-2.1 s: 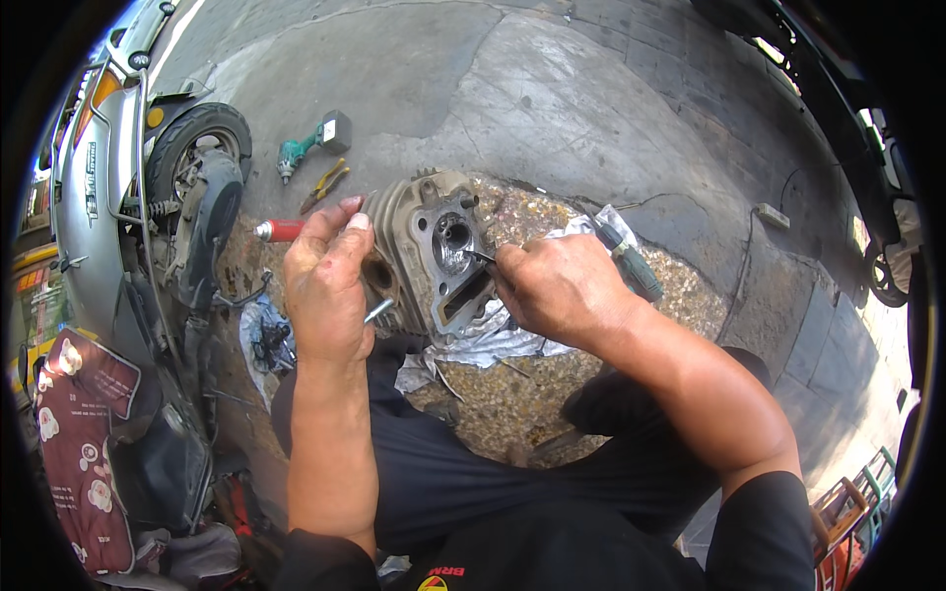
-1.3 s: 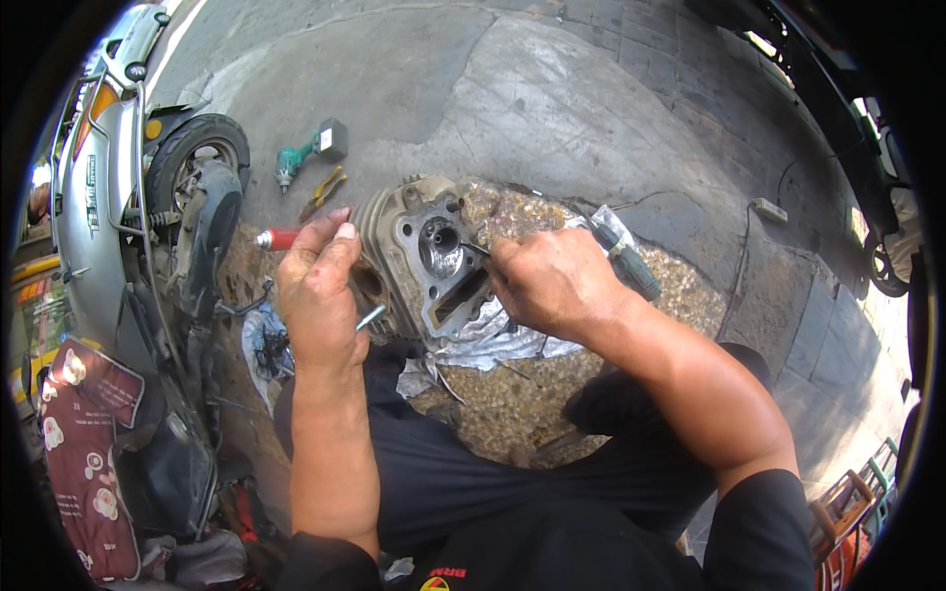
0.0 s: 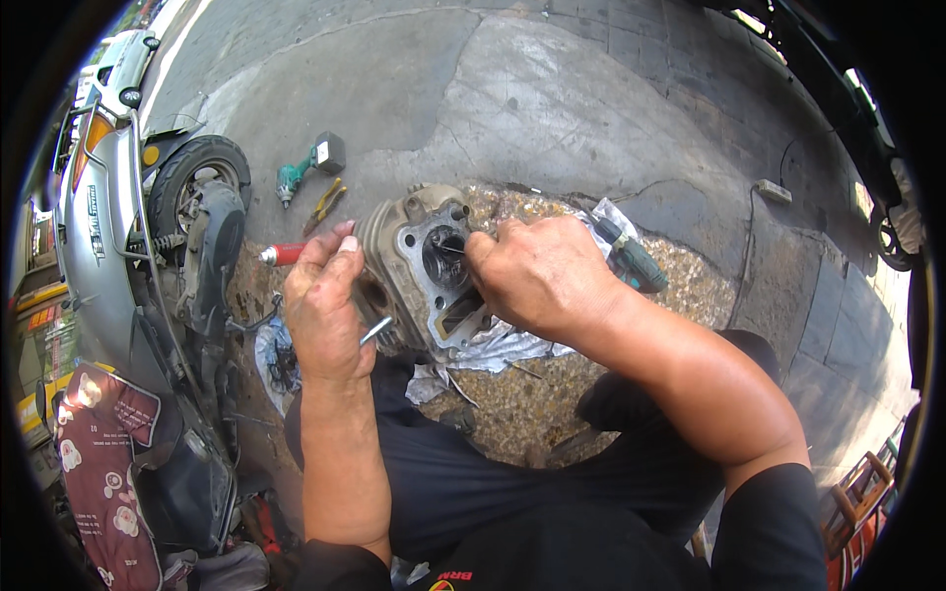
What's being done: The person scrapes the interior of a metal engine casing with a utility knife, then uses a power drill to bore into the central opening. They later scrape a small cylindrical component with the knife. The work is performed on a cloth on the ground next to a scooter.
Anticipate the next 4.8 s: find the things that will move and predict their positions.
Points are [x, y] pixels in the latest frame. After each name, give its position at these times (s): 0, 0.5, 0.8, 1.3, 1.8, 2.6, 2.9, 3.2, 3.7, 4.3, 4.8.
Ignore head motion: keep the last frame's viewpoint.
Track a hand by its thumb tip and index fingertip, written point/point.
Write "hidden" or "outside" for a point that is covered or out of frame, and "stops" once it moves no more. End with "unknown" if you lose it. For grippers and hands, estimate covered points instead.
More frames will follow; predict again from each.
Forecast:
finned metal cylinder head: [418, 270] [422, 282] [423, 282] [417, 272] [415, 265] [412, 255] [408, 244] [407, 250] [408, 254] [416, 263] [422, 264]
black and red utility knife: [458, 251] [605, 273] [613, 273] [457, 244] [545, 340] [564, 345] [553, 325] [545, 330] [548, 328] [602, 326] [470, 219]
left hand: [348, 244]/[355, 222] [368, 242]/[367, 230] [363, 241]/[365, 227] [346, 237]/[358, 222] [350, 239]/[353, 220] [359, 243]/[351, 218] [333, 239]/[338, 212] [338, 240]/[342, 214] [344, 239]/[342, 213] [333, 252]/[343, 230] [348, 256]/[350, 234]
right hand: [490, 267]/[503, 264] [490, 272]/[500, 265] [490, 269]/[499, 264] [471, 261]/[494, 268] [450, 261]/[473, 301] [456, 252]/[487, 277] [455, 245]/[476, 284] [456, 247]/[472, 284] [454, 246]/[473, 281] [475, 235]/[493, 253] [483, 244]/[503, 239]

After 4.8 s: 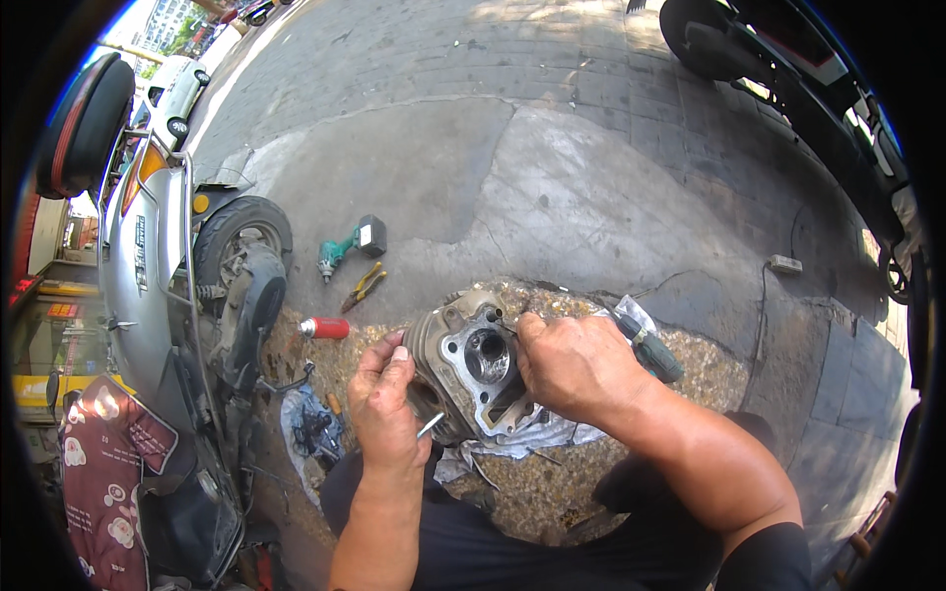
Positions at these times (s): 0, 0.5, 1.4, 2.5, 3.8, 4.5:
black and red utility knife: [508, 328] [498, 353] hidden [490, 349] [487, 346] [506, 330]
right hand: [518, 351]/[536, 346] [513, 371]/[532, 365] [541, 356]/[545, 351] [524, 366]/[529, 355] [500, 359]/[519, 360] [512, 343]/[536, 342]

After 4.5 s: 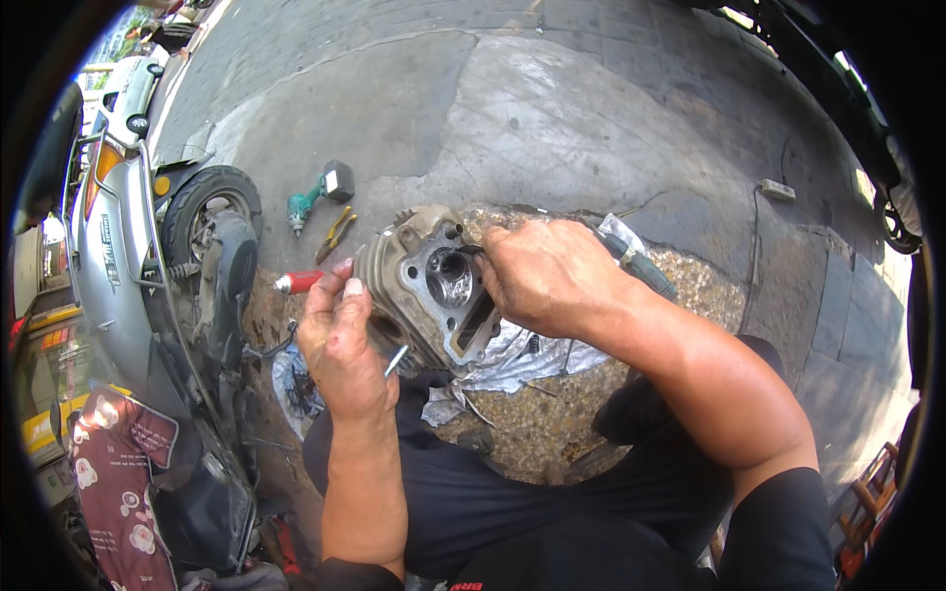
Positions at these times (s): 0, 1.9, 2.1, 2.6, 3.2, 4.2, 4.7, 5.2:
finned metal cylinder head: [424, 290] [404, 285] [403, 283] [401, 283] [401, 285] [406, 292] [406, 291] [418, 300]
black and red utility knife: [473, 250] [468, 301] [461, 308] [469, 294] [464, 310] [468, 277] [461, 287] [562, 379]
left hand: [351, 285]/[352, 262] [337, 290]/[331, 259] [335, 292]/[329, 261] [334, 292]/[322, 261] [333, 295]/[325, 263] [339, 292]/[331, 265] [341, 292]/[334, 263] [383, 303]/[364, 266]
right hand: [480, 263]/[510, 261] [479, 326]/[502, 321] [480, 328]/[501, 322] [488, 314]/[508, 309] [485, 319]/[505, 314] [492, 296]/[507, 289] [484, 306]/[499, 298] [465, 305]/[486, 327]

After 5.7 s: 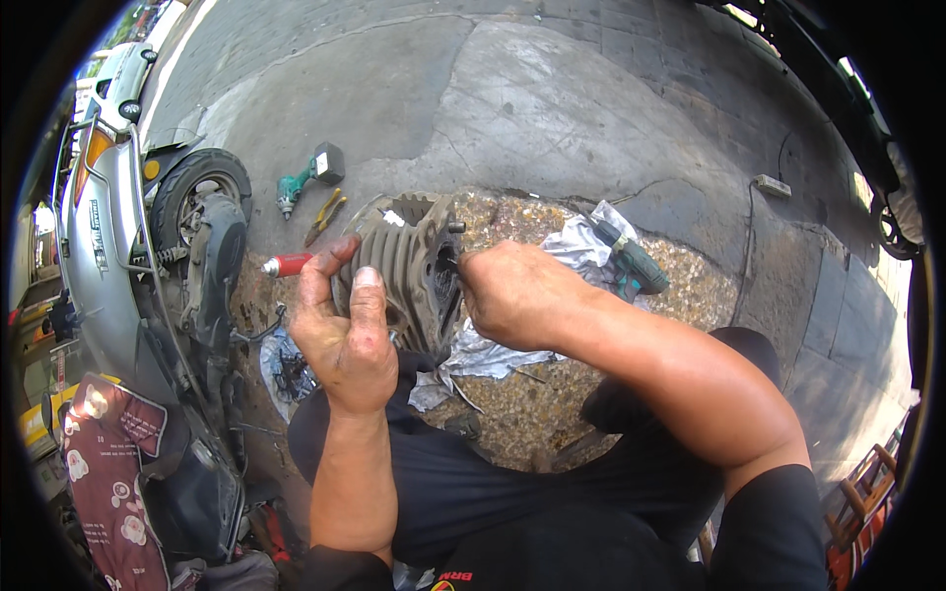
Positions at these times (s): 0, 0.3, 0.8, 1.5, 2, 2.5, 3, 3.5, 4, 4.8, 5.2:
finned metal cylinder head: [406, 275] [398, 274] [382, 276] [402, 278] [417, 294] [411, 292] [414, 295] [411, 286] [414, 282] [397, 261] [397, 258]
black and red utility knife: [452, 263] [545, 343] [550, 321] hidden hidden [569, 349] [486, 291] [494, 280] [508, 260] [459, 291] [446, 298]
left hand: [362, 273]/[352, 244] [350, 272]/[341, 244] [329, 262]/[324, 241] [359, 253]/[351, 232] [386, 250]/[376, 234] [379, 246]/[370, 231] [362, 246]/[359, 235] [336, 252]/[345, 235] [319, 257]/[337, 235] [312, 269]/[315, 236] [308, 271]/[310, 237]
right hand: [467, 286]/[475, 284] [462, 269]/[473, 290] [504, 246]/[509, 245] [489, 304]/[454, 263] [490, 296]/[473, 283] [465, 307]/[457, 284] [487, 304]/[462, 277] [511, 285]/[477, 259] [530, 261]/[539, 260] [477, 313]/[490, 307] [470, 316]/[484, 305]

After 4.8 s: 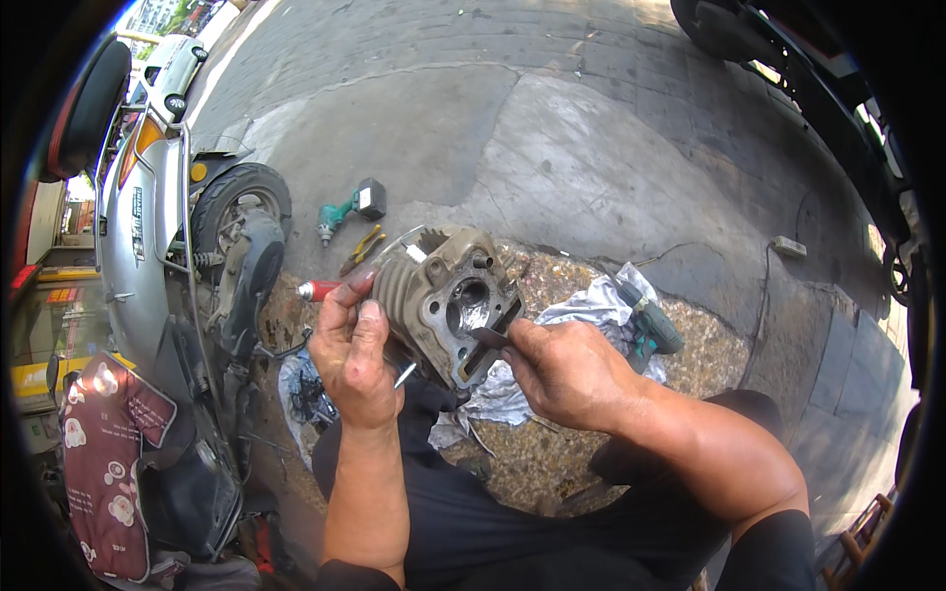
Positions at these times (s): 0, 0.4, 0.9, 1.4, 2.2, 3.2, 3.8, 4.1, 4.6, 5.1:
finned metal cylinder head: [443, 307] [444, 305] [443, 308] [446, 316] [450, 322] [468, 344] [463, 333] [449, 311] [439, 302] [436, 295]
black and red utility knife: [495, 340] [483, 345] [486, 326] [479, 321] [481, 310] [658, 307] [505, 284] [560, 384] [553, 438] [533, 430]
left hand: [366, 304]/[370, 273] [363, 305]/[366, 274] [366, 304]/[370, 275] [384, 303]/[386, 275] [376, 297]/[391, 276] [412, 298]/[419, 284] [393, 298]/[404, 281] [380, 296]/[387, 278] [377, 298]/[379, 277] [379, 300]/[378, 277]
right hand: [509, 361]/[521, 357] [503, 363]/[516, 355] [501, 357]/[511, 347] [512, 343]/[517, 337] [499, 327]/[508, 329] [533, 331]/[536, 324] [517, 294]/[525, 300] [510, 315]/[500, 289] [472, 363]/[457, 294] [467, 333]/[463, 279]

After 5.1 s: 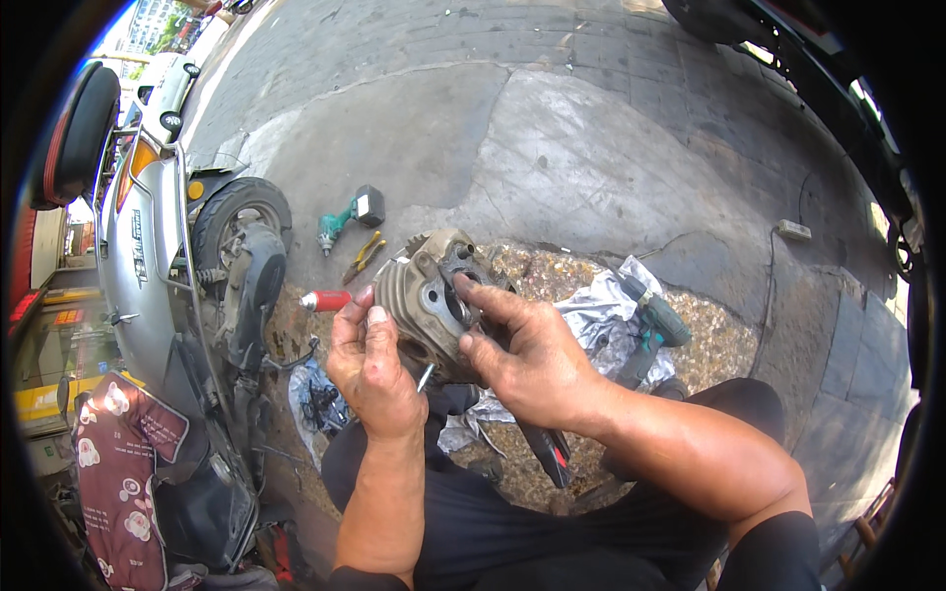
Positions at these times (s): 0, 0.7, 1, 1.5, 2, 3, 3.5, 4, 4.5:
finned metal cylinder head: [432, 303] [432, 303] [429, 312] [434, 317] [432, 317] [445, 328] [441, 323] [429, 310] [434, 308]
black and red utility knife: [535, 434] [541, 414] [526, 329] [517, 317] [510, 312] [521, 302] [548, 314] [537, 330] [524, 343]
left hand: [375, 311]/[373, 288] [370, 310]/[366, 286] [348, 309]/[360, 286] [351, 308]/[368, 286] [347, 306]/[367, 287] [356, 308]/[376, 288] [349, 310]/[364, 286] [343, 309]/[351, 286] [364, 315]/[361, 289]
right hand: [463, 340]/[458, 285] [474, 316]/[468, 266] [525, 343]/[496, 293] [527, 325]/[488, 287] [525, 320]/[485, 284] [523, 308]/[493, 275] [543, 328]/[509, 288] [515, 348]/[489, 313] [520, 359]/[490, 325]

